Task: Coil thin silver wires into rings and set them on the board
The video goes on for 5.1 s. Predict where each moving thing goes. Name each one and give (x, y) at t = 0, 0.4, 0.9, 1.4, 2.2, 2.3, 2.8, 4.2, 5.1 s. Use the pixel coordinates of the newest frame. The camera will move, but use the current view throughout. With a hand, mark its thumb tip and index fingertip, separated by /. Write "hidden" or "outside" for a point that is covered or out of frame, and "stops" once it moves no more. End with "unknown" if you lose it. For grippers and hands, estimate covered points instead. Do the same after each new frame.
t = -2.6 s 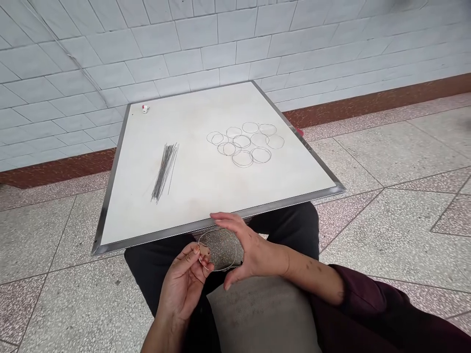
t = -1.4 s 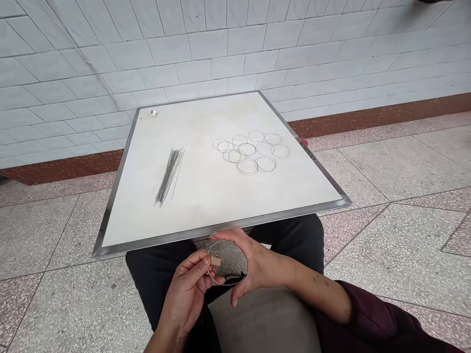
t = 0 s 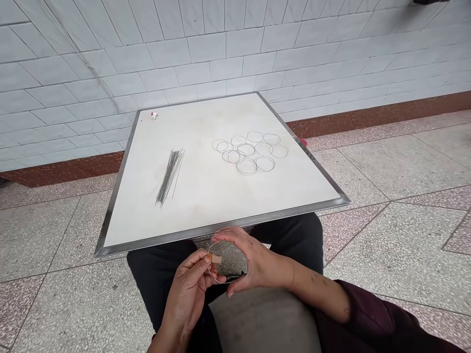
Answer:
thin silver wire ring: (227, 262) (227, 260) (226, 260) (225, 257) (226, 257) (227, 257) (237, 270) (235, 272) (238, 276)
left hand: (215, 256)/(216, 261) (215, 254)/(217, 259) (212, 254)/(216, 257) (204, 249)/(213, 254) (209, 252)/(214, 254) (210, 253)/(213, 256) (219, 258)/(224, 271) (222, 261)/(224, 270) (223, 264)/(228, 276)
right hand: (228, 304)/(213, 240) (225, 301)/(214, 243) (225, 299)/(214, 242) (226, 298)/(215, 239) (227, 300)/(216, 238) (233, 307)/(217, 237) (222, 257)/(219, 256) (223, 260)/(220, 261) (224, 264)/(221, 265)

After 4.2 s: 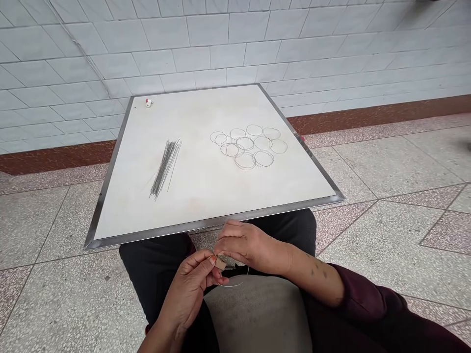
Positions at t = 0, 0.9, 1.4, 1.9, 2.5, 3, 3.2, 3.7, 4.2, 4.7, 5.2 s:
left hand: (219, 256)/(220, 265) (219, 259)/(224, 271) (220, 258)/(224, 269) (220, 256)/(223, 268) (216, 256)/(223, 257) (217, 255)/(221, 255) (218, 255)/(222, 257) (218, 255)/(222, 256) (218, 254)/(224, 258) (220, 253)/(225, 258) (220, 256)/(223, 264)
right hand: (220, 255)/(216, 256) (221, 259)/(218, 259) (221, 259)/(217, 259) (222, 257)/(219, 258) (226, 244)/(224, 249) (224, 250)/(222, 251) stops

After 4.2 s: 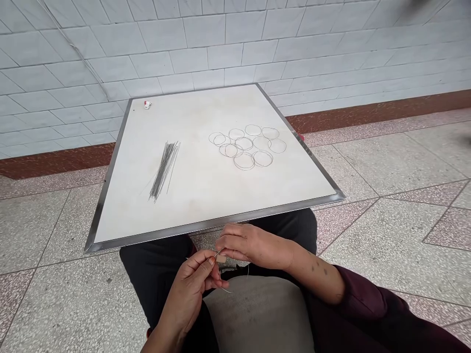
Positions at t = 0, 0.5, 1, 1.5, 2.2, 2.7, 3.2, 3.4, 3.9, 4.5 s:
left hand: (217, 256)/(222, 260) (218, 255)/(223, 260) (218, 258)/(222, 266) (218, 257)/(221, 267) (219, 260)/(222, 271) (220, 258)/(224, 268) (219, 256)/(222, 267) stops

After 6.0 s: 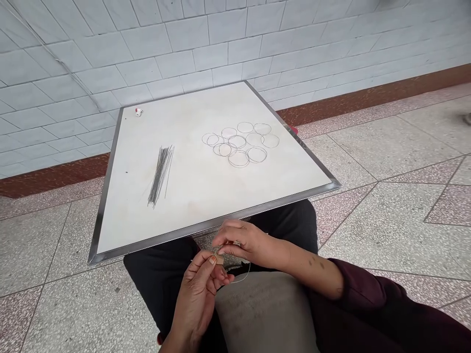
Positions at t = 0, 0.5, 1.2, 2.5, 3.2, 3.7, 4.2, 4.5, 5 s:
thin silver wire ring: (233, 264) (225, 255) (218, 252) (218, 252) (217, 247) (216, 248) (213, 257) (216, 260) (215, 261)
left hand: (216, 256)/(217, 264) (209, 251)/(207, 257) (203, 252)/(200, 253) (205, 253)/(203, 256) (201, 247)/(203, 246) (195, 236)/(212, 225) (189, 236)/(217, 228) (192, 239)/(219, 238) (188, 240)/(217, 241)
right hand: (219, 254)/(215, 248) (219, 236)/(213, 237) (222, 233)/(213, 229) (216, 285)/(206, 224) (214, 276)/(206, 224) (212, 277)/(205, 228) (214, 265)/(206, 235) (213, 255)/(203, 246) (221, 227)/(216, 226)

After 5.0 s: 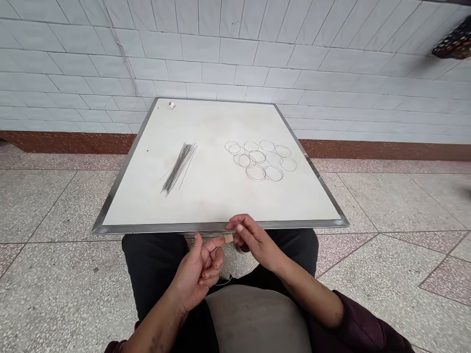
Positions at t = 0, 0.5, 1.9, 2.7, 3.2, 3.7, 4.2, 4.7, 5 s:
thin silver wire ring: (224, 259) (223, 248) (229, 260) (231, 261) (234, 264) (233, 265) (234, 263) (238, 264) (238, 259)
left hand: (202, 231)/(229, 240) (209, 237)/(211, 227) (220, 240)/(222, 230) (223, 242)/(223, 230) (227, 252)/(224, 237) (226, 254)/(222, 232) (226, 254)/(219, 230) stops
right hand: (236, 228)/(229, 226) (232, 236)/(226, 233) (226, 243)/(224, 246) (227, 248)/(226, 249) (229, 250)/(227, 253) (229, 252)/(225, 251) (232, 250)/(225, 247) (235, 248)/(226, 245) (234, 247)/(227, 239)

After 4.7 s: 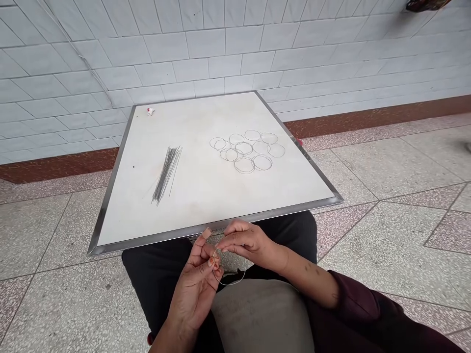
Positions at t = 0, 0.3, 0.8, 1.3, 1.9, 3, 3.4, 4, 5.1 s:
thin silver wire ring: (230, 266) (229, 261) (227, 256) (223, 252) (216, 243) (204, 236) (207, 239) (209, 244) (210, 247)
left hand: (215, 258)/(208, 234) (214, 258)/(206, 233) (211, 255)/(202, 233) (208, 252)/(197, 233) (204, 252)/(194, 234) (192, 250)/(181, 234) (193, 249)/(182, 231) (194, 252)/(184, 232) (195, 254)/(183, 234)
right hand: (224, 250)/(217, 248) (224, 249)/(217, 242) (224, 246)/(218, 236) (226, 240)/(222, 230) (215, 262)/(213, 264) (215, 266)/(215, 243) (218, 262)/(213, 252) (222, 260)/(215, 265) (227, 259)/(218, 266)

